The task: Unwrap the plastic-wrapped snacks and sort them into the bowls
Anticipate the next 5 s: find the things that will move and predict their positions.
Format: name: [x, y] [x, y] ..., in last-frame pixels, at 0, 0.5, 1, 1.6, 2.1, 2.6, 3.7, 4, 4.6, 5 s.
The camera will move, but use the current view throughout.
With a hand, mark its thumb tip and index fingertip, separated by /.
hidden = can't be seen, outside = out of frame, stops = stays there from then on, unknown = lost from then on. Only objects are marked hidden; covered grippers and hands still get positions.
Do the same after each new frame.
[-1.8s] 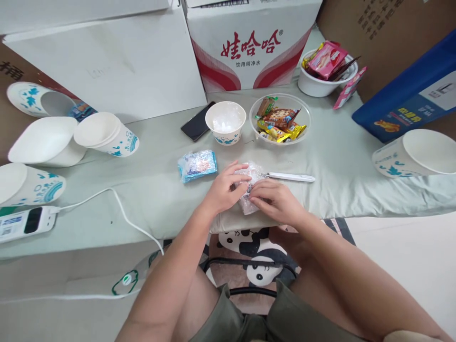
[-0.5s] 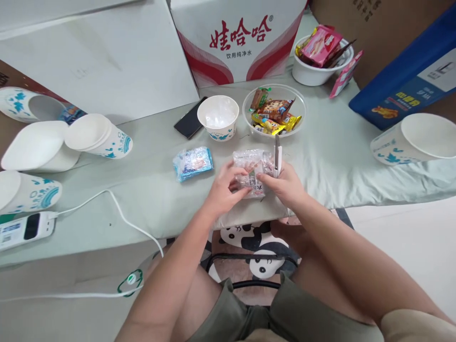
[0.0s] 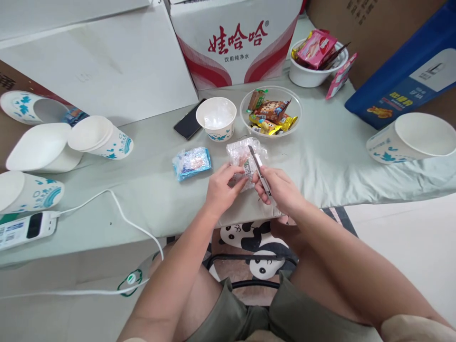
white utility knife: [259, 171] [245, 188] [287, 169] [298, 172] stops
white snack packets: [247, 161] [216, 152] [254, 179] [258, 180] [257, 182] [248, 178] [255, 175] [256, 165] [279, 102] [260, 114]
clear plastic wrap: [247, 159] [208, 149] [250, 175] [235, 173] [234, 187] [239, 185] [256, 188] stops
left hand: [247, 178]/[245, 176] [220, 160]/[211, 161] [250, 181]/[234, 160] [203, 172]/[200, 183] [189, 156]/[190, 165] [231, 190]/[236, 180] [226, 193]/[230, 165] [225, 193]/[230, 164] [225, 194]/[228, 164] [225, 193]/[232, 165]
right hand: [253, 166]/[253, 183] [246, 188]/[255, 202] [277, 174]/[271, 163] [287, 184]/[279, 183] [268, 207]/[275, 217] [252, 187]/[245, 181] [257, 186]/[255, 168] [265, 171]/[262, 166] [286, 126]/[280, 115] [273, 117]/[267, 106]

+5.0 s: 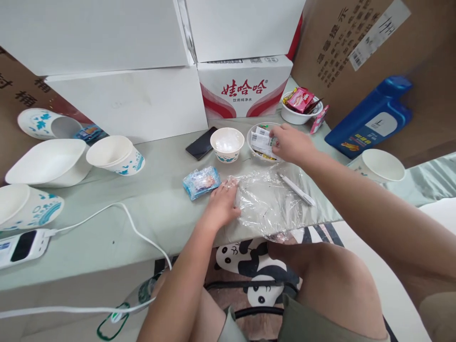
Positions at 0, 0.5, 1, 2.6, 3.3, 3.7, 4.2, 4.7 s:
white snack packets: [264, 142] [274, 142] stops
clear plastic wrap: [267, 201] [269, 199] [302, 201] [283, 211] [284, 204] [276, 208] [271, 211] [271, 208]
left hand: [234, 209]/[240, 183] [237, 200]/[241, 178] [246, 191]/[232, 166] [246, 198]/[241, 188] [230, 190]/[228, 190] [229, 171]/[231, 189] [241, 191]/[240, 189] [247, 199]/[243, 185]
right hand: [276, 145]/[270, 136] [289, 190]/[289, 188] [329, 187]/[333, 194] unknown

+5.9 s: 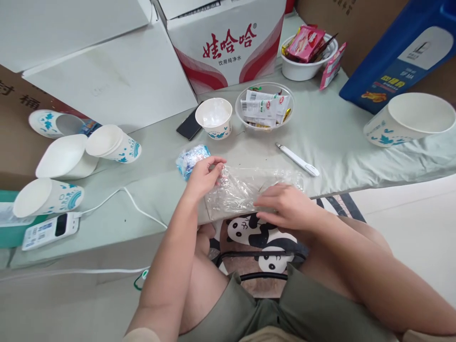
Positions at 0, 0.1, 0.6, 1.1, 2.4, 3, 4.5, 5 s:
clear plastic wrap: [249, 189] [248, 190] [253, 180] [253, 175] [237, 177] [246, 174] [249, 175] [227, 165]
left hand: [224, 165]/[226, 163] [227, 167]/[229, 165] [208, 150]/[204, 150] [253, 171]/[248, 164] [229, 168]/[224, 149] [237, 173]/[235, 167] [245, 174]/[244, 166] [220, 164]/[212, 156]
right hand: [258, 211]/[257, 209] [263, 185]/[259, 182] [260, 175]/[266, 177] [255, 159]/[260, 161] [251, 173]/[256, 150] [257, 168]/[257, 162] [257, 173]/[250, 169] [247, 174]/[240, 171]

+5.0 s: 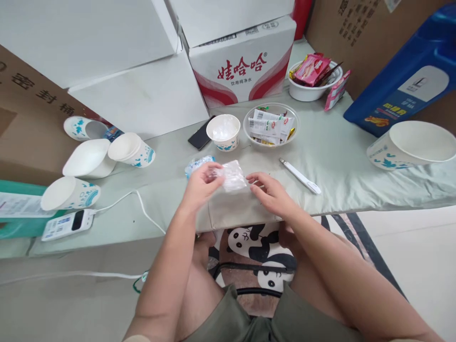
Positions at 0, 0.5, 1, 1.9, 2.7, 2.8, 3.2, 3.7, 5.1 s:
white utility knife: [301, 177] [301, 177] [301, 177] [296, 174] [242, 178] [242, 178] [237, 181] [269, 184] [291, 175]
clear plastic wrap: [232, 177] [227, 130] [226, 132] stops
blue snack packets: [198, 166] [198, 166] [198, 166] [213, 180] [227, 178] [228, 179] [228, 177] [220, 175] [241, 188]
clear plastic wrap: [198, 164] [198, 164] [198, 164] [212, 178] [227, 175] [227, 176] [228, 175] [220, 173] [234, 186]
left hand: [226, 176]/[219, 168] [226, 134]/[228, 130] [229, 127]/[232, 121] [211, 186]/[203, 167] [229, 180]/[220, 167] [227, 181]/[219, 170] [228, 180]/[219, 170] [216, 175]/[205, 168] [218, 194]/[222, 178]
right hand: [251, 187]/[244, 183] [238, 189]/[230, 185] [234, 185]/[226, 184] [292, 177]/[296, 168] [241, 186]/[237, 184] [242, 187]/[237, 184] [241, 186]/[239, 191] [276, 190]/[270, 189] [254, 186]/[246, 179]

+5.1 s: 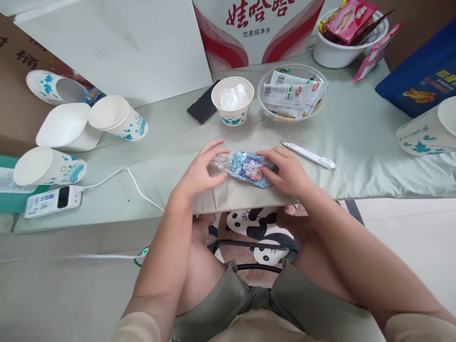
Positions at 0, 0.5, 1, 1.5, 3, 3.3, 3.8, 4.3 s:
blue snack packets: [249, 168] [252, 167] [248, 172] [238, 176] [249, 174] [251, 167] [245, 172] [246, 172]
clear plastic wrap: [240, 165] [244, 163] [240, 166] [236, 168] [225, 158] [225, 153] [223, 157] [222, 162]
left hand: [222, 174]/[228, 156] [219, 164]/[218, 166] [210, 146]/[207, 150] [202, 137]/[199, 146] [188, 130]/[185, 140] [178, 136]/[176, 140] [189, 140]/[175, 136] [208, 171]/[217, 155]
right hand: [264, 167]/[255, 158] [279, 161]/[278, 161] [282, 160]/[282, 162] [238, 181]/[222, 166] [261, 181]/[253, 166] [268, 168]/[254, 157] [245, 184]/[238, 161] [254, 180]/[242, 162]

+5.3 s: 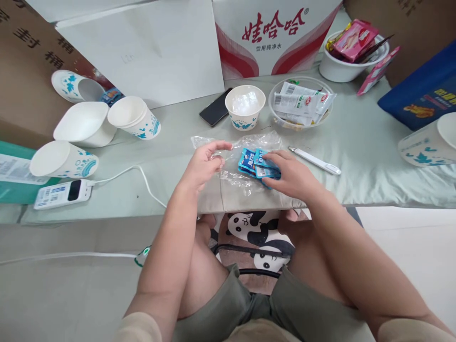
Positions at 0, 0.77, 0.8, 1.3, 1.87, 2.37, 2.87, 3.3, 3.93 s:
blue snack packets: [257, 164] [271, 156] [272, 156] [283, 149] [360, 109] [315, 75] [314, 81] [308, 79] [307, 82]
clear plastic wrap: [234, 166] [241, 156] [241, 154] [243, 153] [240, 154] [246, 148] [250, 154] stops
left hand: [222, 165]/[232, 148] [219, 158]/[225, 136] [219, 159]/[225, 137] [216, 158]/[220, 138] [209, 164]/[221, 149] [211, 160]/[222, 147] [214, 160]/[226, 149] [215, 156]/[226, 146] [215, 165]/[233, 154]
right hand: [263, 177]/[259, 157] [270, 162]/[267, 148] [270, 162]/[267, 149] [284, 149]/[284, 149] [371, 104]/[376, 126] [305, 83]/[308, 82] [303, 91]/[299, 79] [300, 83]/[306, 67] [335, 35]/[331, 28]

